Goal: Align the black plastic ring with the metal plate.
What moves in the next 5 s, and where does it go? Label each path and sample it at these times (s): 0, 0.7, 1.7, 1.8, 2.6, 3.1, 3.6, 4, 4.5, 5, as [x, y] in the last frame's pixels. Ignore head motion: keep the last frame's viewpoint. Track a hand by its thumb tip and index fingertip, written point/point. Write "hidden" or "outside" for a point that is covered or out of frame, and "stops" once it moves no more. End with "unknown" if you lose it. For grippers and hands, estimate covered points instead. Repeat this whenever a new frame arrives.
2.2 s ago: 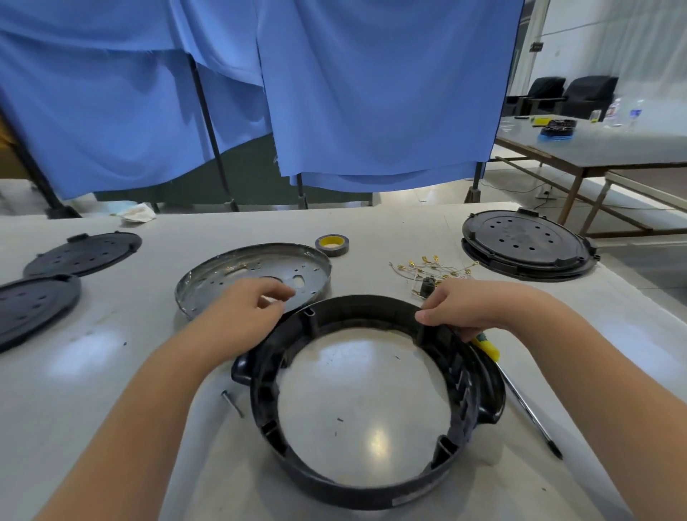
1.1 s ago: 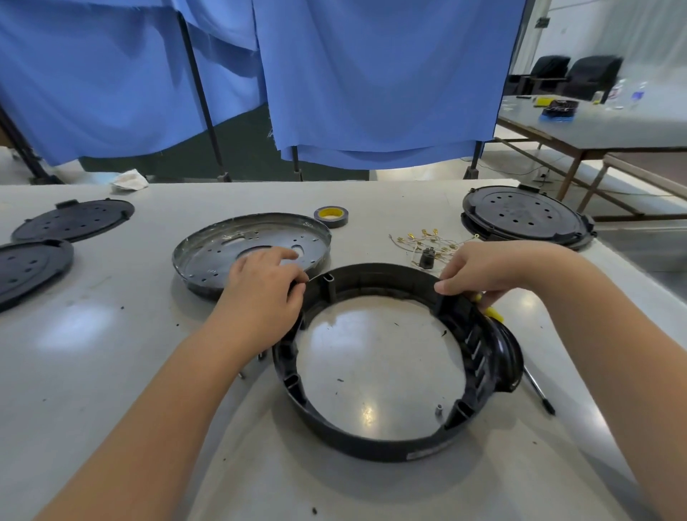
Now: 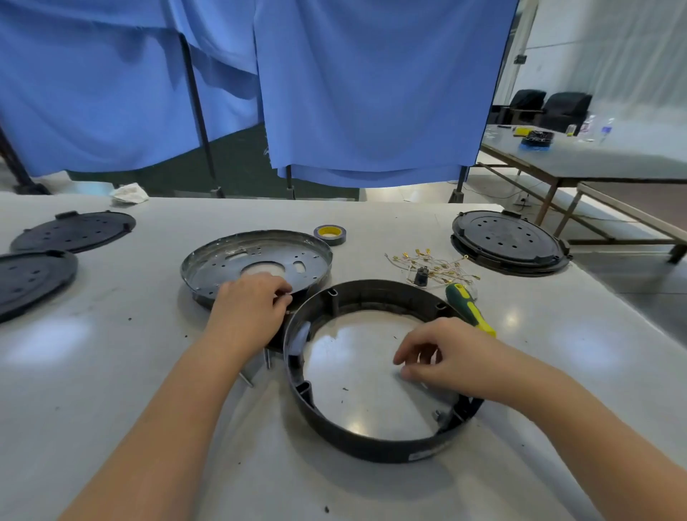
round perforated metal plate: [258, 267] [344, 248] [394, 344] [395, 346] [387, 345] [381, 333] [390, 333] [397, 334] [405, 324] [410, 349]
left hand: [288, 289]/[291, 283] [339, 280]/[345, 284] [378, 439]/[362, 427] [377, 446]/[355, 417] [242, 346]/[259, 286] [290, 294]/[305, 289] [289, 293]/[301, 294] [294, 301]/[306, 295] [296, 293]/[308, 269] [291, 282]/[309, 270]
right hand: [397, 367]/[392, 364] [441, 285]/[447, 263] [480, 408]/[488, 398] [483, 409]/[495, 398] [501, 329]/[498, 294] [451, 328]/[453, 283] [468, 318]/[464, 275] [481, 315]/[472, 284] [497, 288]/[494, 262] [454, 241]/[450, 242]

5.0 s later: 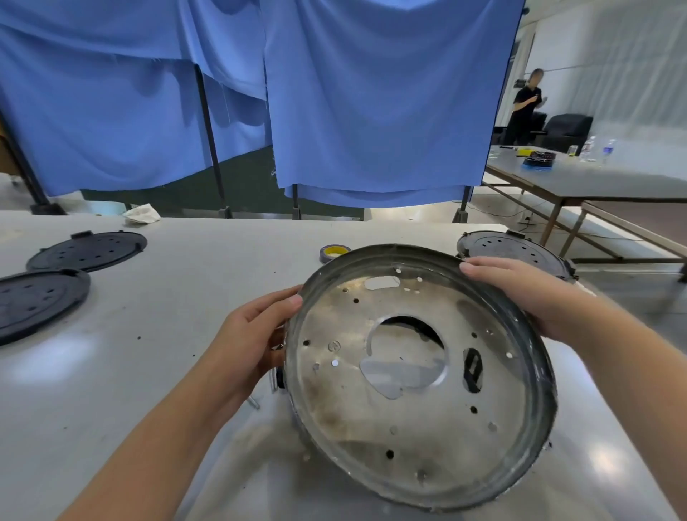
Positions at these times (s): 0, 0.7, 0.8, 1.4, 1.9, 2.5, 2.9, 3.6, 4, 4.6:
round perforated metal plate: [416, 371] [413, 324] [411, 326] [401, 337] [397, 329] [407, 355] stops
left hand: [297, 302]/[315, 291] [310, 323]/[315, 294] [307, 323]/[314, 296] [298, 328]/[316, 314] [296, 317]/[304, 318] [309, 333]/[315, 331] [307, 337]/[315, 339] [303, 341]/[307, 321] [299, 341]/[315, 292] [290, 346]/[324, 318]
right hand: [458, 262]/[454, 264] [487, 280]/[471, 287] [487, 283]/[471, 288] [478, 293]/[468, 287] [481, 296]/[469, 298] [482, 312]/[476, 302] [477, 313]/[471, 303] [479, 300]/[472, 314] [514, 325]/[502, 321] [486, 311]/[483, 329]

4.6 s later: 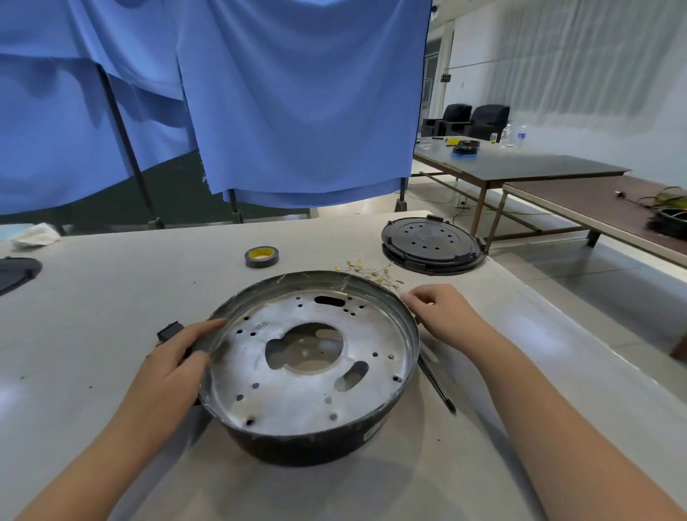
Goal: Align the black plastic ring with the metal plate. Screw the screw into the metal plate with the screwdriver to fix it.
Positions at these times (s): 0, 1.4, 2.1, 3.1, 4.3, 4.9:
round perforated metal plate: [309, 352] [295, 356] stops
long silver screw: hidden [148, 431] [165, 339] [250, 389] [228, 417] [236, 419]
left hand: [199, 358]/[232, 323] [162, 408]/[158, 412] [179, 317]/[176, 316] [252, 344]/[257, 327] [208, 365]/[228, 307] [210, 363]/[231, 306]
right hand: [399, 294]/[399, 311] [387, 283]/[376, 294] [384, 270]/[376, 264] [263, 377]/[268, 362] [237, 405]/[236, 405] [246, 402]/[232, 414]

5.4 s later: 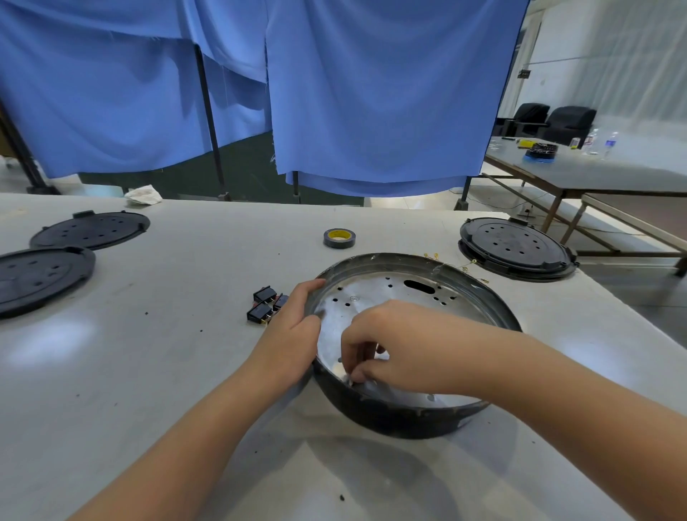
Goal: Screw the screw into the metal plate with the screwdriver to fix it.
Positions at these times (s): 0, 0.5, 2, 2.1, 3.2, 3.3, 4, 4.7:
green and yellow screwdriver: [530, 383] [530, 383] [530, 383] [530, 383] [532, 316] [541, 301] [382, 259] [360, 270]
left hand: [316, 327]/[332, 283] [313, 328]/[329, 282] [343, 341]/[357, 286] [350, 363]/[373, 300] [332, 336]/[341, 269] [322, 327]/[326, 261] [350, 362]/[316, 273] [352, 366]/[339, 272]
right hand: [347, 372]/[345, 377] [345, 374]/[345, 375] [475, 252]/[478, 259] [497, 274]/[497, 273] [504, 301]/[506, 305] [511, 287]/[513, 290] [383, 229]/[371, 217] [359, 249]/[337, 232]

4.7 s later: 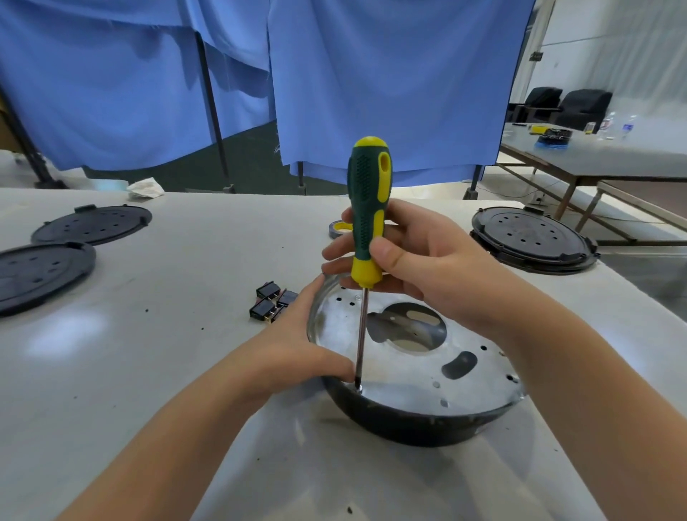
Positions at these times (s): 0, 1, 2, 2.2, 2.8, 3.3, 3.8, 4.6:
green and yellow screwdriver: [367, 269] [375, 263] [390, 267] [385, 264] [380, 262] [382, 264] [367, 265] [377, 268]
left hand: [359, 369]/[345, 267] [360, 377]/[345, 272] [355, 378]/[347, 287] [357, 362]/[352, 278] [386, 340]/[370, 325] [370, 326]/[394, 312] [376, 334]/[384, 324] [373, 333]/[392, 324]
right hand: [366, 243]/[342, 225] [377, 241]/[347, 218] [333, 295]/[347, 222] [312, 279]/[367, 252] [319, 244]/[340, 229] [348, 269]/[373, 224] [372, 256]/[330, 222] [374, 256]/[343, 204]

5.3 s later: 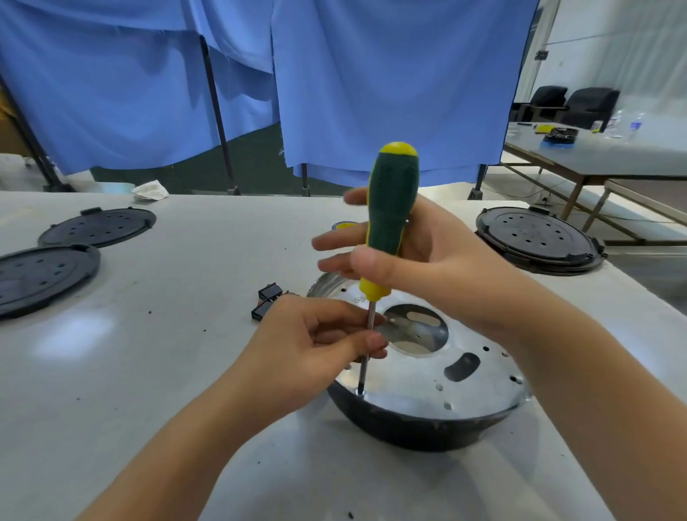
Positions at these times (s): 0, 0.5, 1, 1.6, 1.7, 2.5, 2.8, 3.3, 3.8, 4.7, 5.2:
left hand: [379, 339]/[393, 330] [388, 343]/[377, 312] [391, 340]/[395, 328] [366, 326]/[399, 312] [376, 331]/[406, 318] [365, 332]/[390, 326] [393, 358]/[377, 344] [382, 340]/[386, 336] [380, 327]/[384, 321] [326, 346]/[314, 276] [329, 343]/[311, 270]
right hand: [345, 264]/[343, 206] [327, 286]/[364, 241] [364, 298]/[339, 255] [371, 269]/[342, 222] [362, 281]/[352, 242] [385, 281]/[344, 240] [342, 318]/[371, 255] [363, 289]/[351, 241] [343, 266]/[350, 230] [346, 284]/[355, 242] [358, 274]/[368, 231]

